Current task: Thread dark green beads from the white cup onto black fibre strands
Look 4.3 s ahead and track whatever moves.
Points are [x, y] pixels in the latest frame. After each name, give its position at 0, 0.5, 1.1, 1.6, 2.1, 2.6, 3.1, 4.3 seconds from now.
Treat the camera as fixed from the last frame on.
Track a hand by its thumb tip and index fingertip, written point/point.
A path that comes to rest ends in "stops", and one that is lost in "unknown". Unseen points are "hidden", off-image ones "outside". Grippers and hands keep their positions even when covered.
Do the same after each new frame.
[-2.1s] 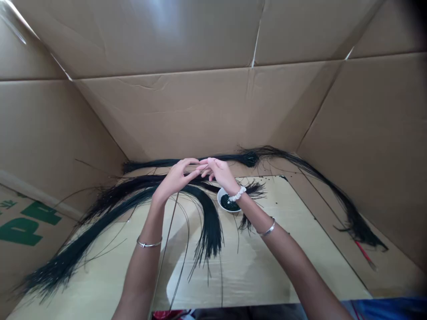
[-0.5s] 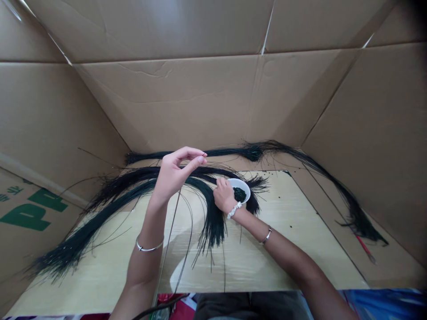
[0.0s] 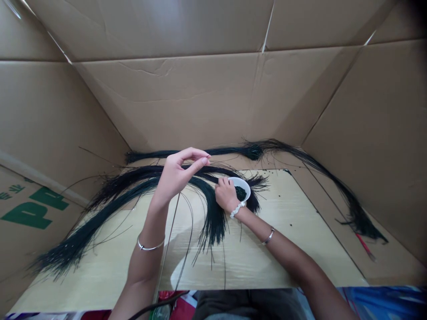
black fibre strand: [207, 160] [209, 162] [209, 162] [217, 174] [205, 159] [204, 157] [208, 156] [219, 158]
left hand: [208, 160]/[209, 159] [209, 161]/[210, 160] [209, 162]/[211, 160] [216, 175]/[218, 177] [207, 160]/[204, 159] [207, 154]/[207, 155] [211, 156]/[210, 155] [222, 160]/[219, 164]
right hand: [217, 190]/[217, 189] [220, 210]/[220, 205] [217, 209]/[216, 206] [215, 169]/[216, 178] [224, 148]/[216, 141] [196, 184]/[206, 200] [200, 183]/[209, 196] [221, 157]/[220, 160]

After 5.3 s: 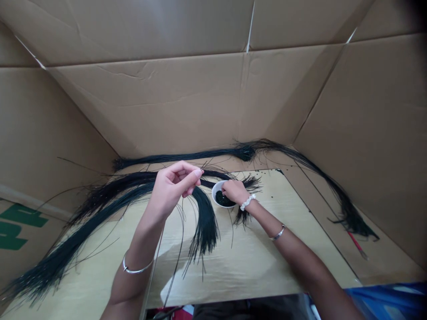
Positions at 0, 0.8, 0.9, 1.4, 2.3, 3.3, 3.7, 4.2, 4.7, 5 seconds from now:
black fibre strand: [203, 170] [204, 169] [204, 169] [204, 170] [206, 174] [208, 176] stops
left hand: [202, 171]/[200, 176] [203, 173]/[198, 178] [203, 173]/[198, 179] [203, 174]/[199, 180] [205, 177]/[201, 184] [209, 178]/[203, 184] [208, 179]/[203, 185] stops
right hand: [221, 192]/[225, 193] [215, 164]/[211, 163] [215, 161]/[211, 159] [214, 164]/[211, 161] [217, 167]/[213, 167] [217, 170]/[215, 170] [217, 169]/[217, 173] [216, 172]/[215, 174] [215, 173]/[213, 177] [215, 171]/[213, 177]

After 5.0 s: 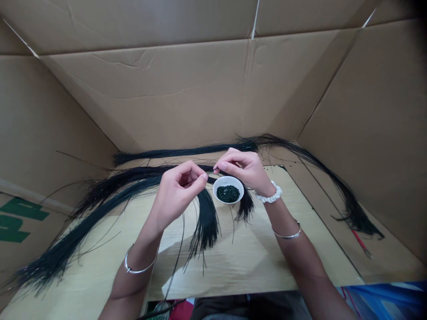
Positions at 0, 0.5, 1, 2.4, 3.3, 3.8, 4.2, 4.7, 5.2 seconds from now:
left hand: [209, 176]/[204, 183] [207, 177]/[203, 184] [209, 177]/[203, 184] [209, 176]/[203, 184] [209, 175]/[204, 182] [212, 172]/[208, 176] [212, 172]/[211, 171] [207, 168]/[204, 170] [208, 170]/[204, 172]
right hand: [217, 166]/[215, 172] [216, 164]/[216, 173] [216, 164]/[216, 171] [215, 166]/[216, 173] [210, 173]/[211, 172] [213, 168]/[213, 170] [213, 167]/[214, 169] [222, 175]/[223, 180] [221, 189]/[224, 187]

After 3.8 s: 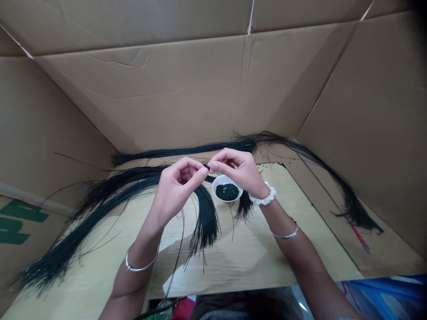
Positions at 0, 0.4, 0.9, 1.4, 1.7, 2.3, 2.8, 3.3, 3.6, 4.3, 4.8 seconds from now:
right hand: [210, 166]/[211, 168] [210, 165]/[212, 167] [221, 173]/[222, 178] [220, 188]/[223, 186] [222, 186]/[222, 187] [220, 165]/[218, 163] [219, 169]/[217, 166] [218, 168]/[218, 165] [219, 169]/[217, 166] [221, 170]/[216, 167] [221, 173]/[214, 169]

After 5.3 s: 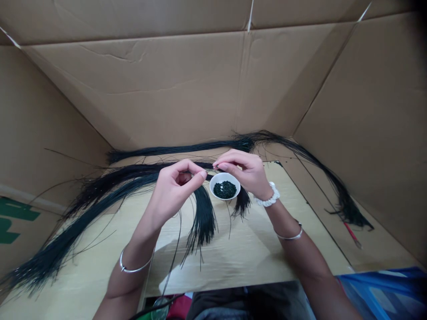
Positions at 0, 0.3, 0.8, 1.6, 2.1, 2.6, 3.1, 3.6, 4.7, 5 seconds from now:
left hand: [210, 173]/[203, 180] [209, 174]/[204, 178] [210, 173]/[204, 179] [209, 174]/[204, 180] [210, 174]/[204, 179] [210, 171]/[206, 168] [209, 167]/[207, 172] [209, 168]/[206, 172] [206, 168]/[203, 172] [203, 166]/[201, 171]
right hand: [219, 167]/[214, 168] [215, 168]/[212, 169] [214, 170]/[211, 170] [213, 170]/[211, 172] [210, 174]/[210, 173] [212, 169]/[212, 172] [213, 165]/[216, 168] [221, 173]/[221, 178] [217, 161]/[216, 158] [219, 161]/[220, 159]

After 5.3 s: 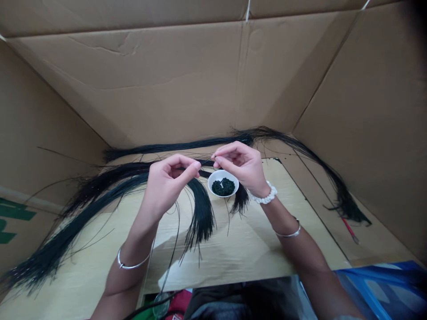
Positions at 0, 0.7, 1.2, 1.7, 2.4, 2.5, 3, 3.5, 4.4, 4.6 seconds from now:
dark green bead: [214, 158] [213, 159] [211, 163] [209, 165] [210, 165] hidden hidden hidden hidden hidden
left hand: [199, 165]/[198, 169] [199, 165]/[198, 170] [201, 167]/[200, 171] [203, 168]/[201, 173] [205, 169]/[202, 174] [207, 169]/[204, 173] [196, 173]/[205, 168] [205, 164]/[201, 168] [197, 157]/[195, 162] [197, 158]/[196, 163]
right hand: [216, 160]/[217, 157] [216, 162]/[214, 158] [212, 167]/[212, 161] [211, 168]/[210, 163] [210, 167]/[212, 165] [210, 168]/[211, 167] [213, 160]/[215, 163] [214, 157]/[215, 164] [218, 186]/[221, 183] [217, 184]/[221, 185]

